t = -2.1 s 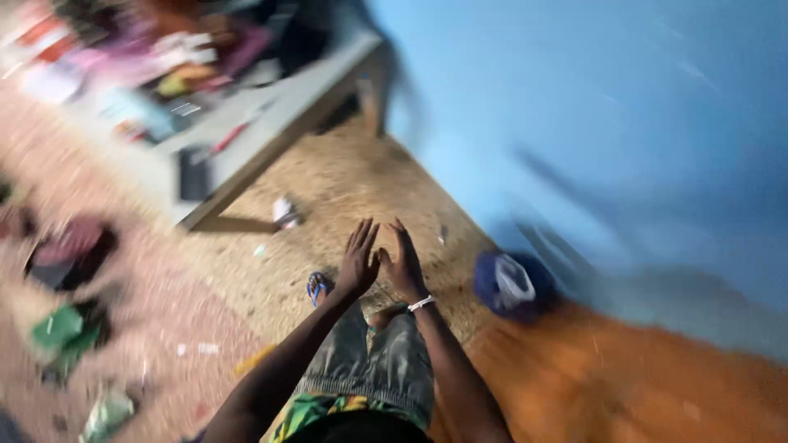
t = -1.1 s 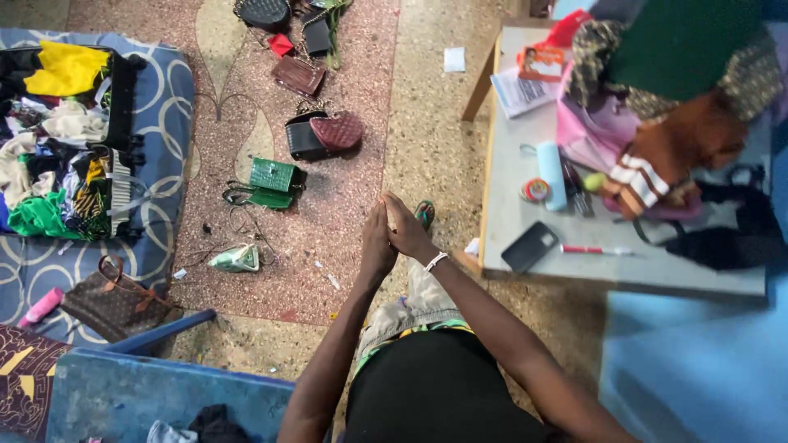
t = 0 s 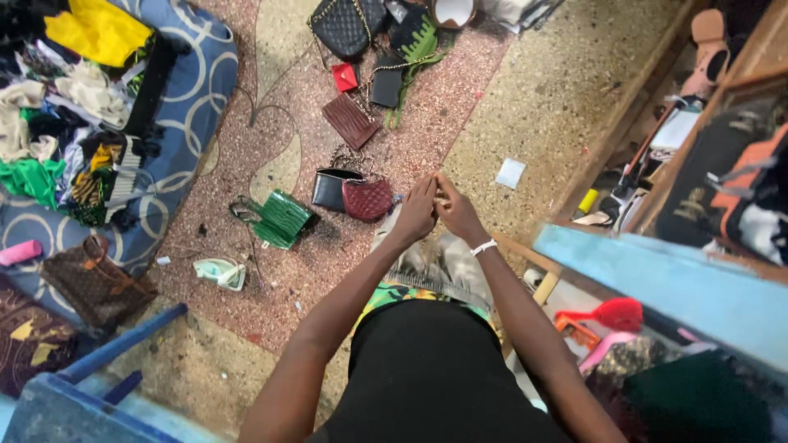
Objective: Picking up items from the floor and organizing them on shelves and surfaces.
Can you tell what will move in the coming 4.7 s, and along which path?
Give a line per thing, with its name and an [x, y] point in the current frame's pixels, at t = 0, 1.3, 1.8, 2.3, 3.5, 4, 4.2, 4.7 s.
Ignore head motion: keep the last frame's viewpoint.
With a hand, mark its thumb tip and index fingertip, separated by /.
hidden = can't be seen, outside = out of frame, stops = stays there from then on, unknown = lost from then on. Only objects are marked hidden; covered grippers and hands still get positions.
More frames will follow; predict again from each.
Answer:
round brown and white handbag: [453, 10] [453, 10] [453, 10] [453, 10] [452, 9] [435, 57] [433, 65] [428, 28]
left hand: [433, 204]/[432, 174] outside outside outside [451, 12]/[433, 5] [433, 41]/[413, 33] [426, 55]/[409, 48] [431, 16]/[401, 23]
right hand: [436, 200]/[437, 168] outside outside outside outside [441, 36]/[436, 15] [439, 35]/[426, 16] outside

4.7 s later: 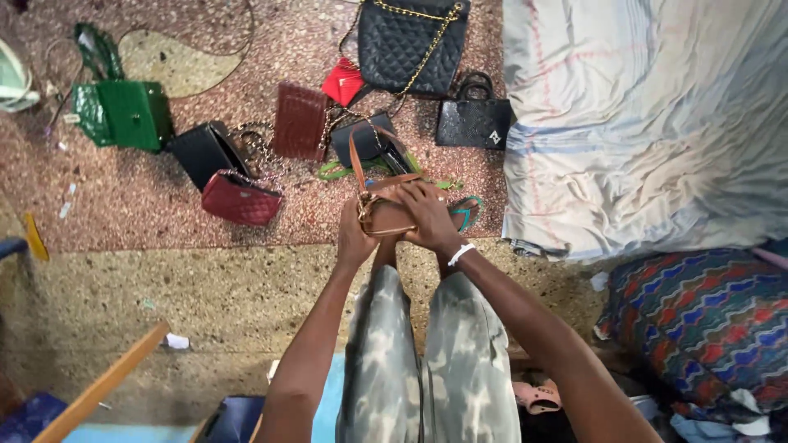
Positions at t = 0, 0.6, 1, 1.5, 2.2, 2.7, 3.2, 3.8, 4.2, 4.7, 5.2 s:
round brown and white handbag: [390, 212] [271, 199] [294, 213] [351, 256] [323, 282] [322, 243] [343, 213] [341, 202] stops
small white square packet: [367, 303] [367, 303] [367, 303] [367, 303] [367, 303] [367, 303] [367, 303] [367, 303] [367, 303] [375, 294] [367, 378]
left hand: [387, 228]/[356, 197] [225, 231]/[221, 211] [233, 242]/[250, 221] [322, 295]/[302, 270] [307, 284]/[294, 274] [319, 234]/[294, 237] [337, 237]/[324, 231] [374, 285]/[359, 286] [400, 300]/[388, 306] [387, 293]/[383, 295] [386, 359]/[386, 356]
right hand: [405, 236]/[398, 190] [327, 208]/[328, 157] [345, 211]/[351, 175] [401, 272]/[390, 224] [328, 303]/[334, 273] [330, 239]/[337, 232] [363, 215]/[362, 208] [387, 251]/[383, 246] [387, 273]/[382, 270] [386, 288]/[383, 281] [376, 362]/[371, 357]

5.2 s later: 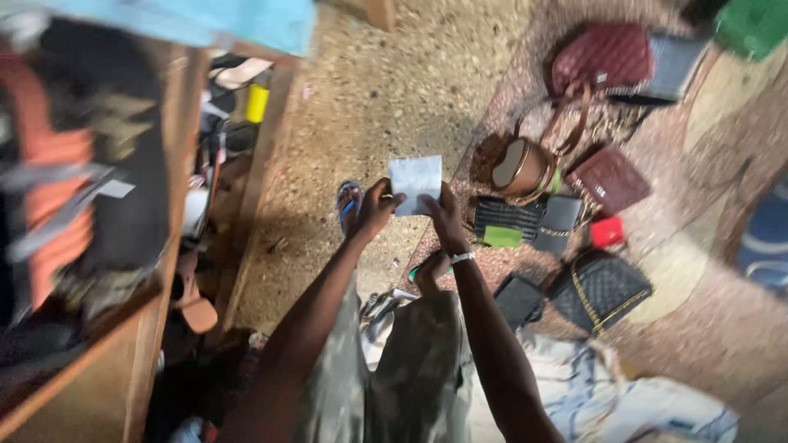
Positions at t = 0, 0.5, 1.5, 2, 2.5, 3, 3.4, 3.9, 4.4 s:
small white square packet: [415, 183] [367, 309] hidden hidden hidden hidden hidden hidden hidden
left hand: [406, 197]/[401, 191] [371, 304]/[358, 279] unknown
right hand: [424, 198]/[425, 186] [399, 323]/[408, 306] unknown

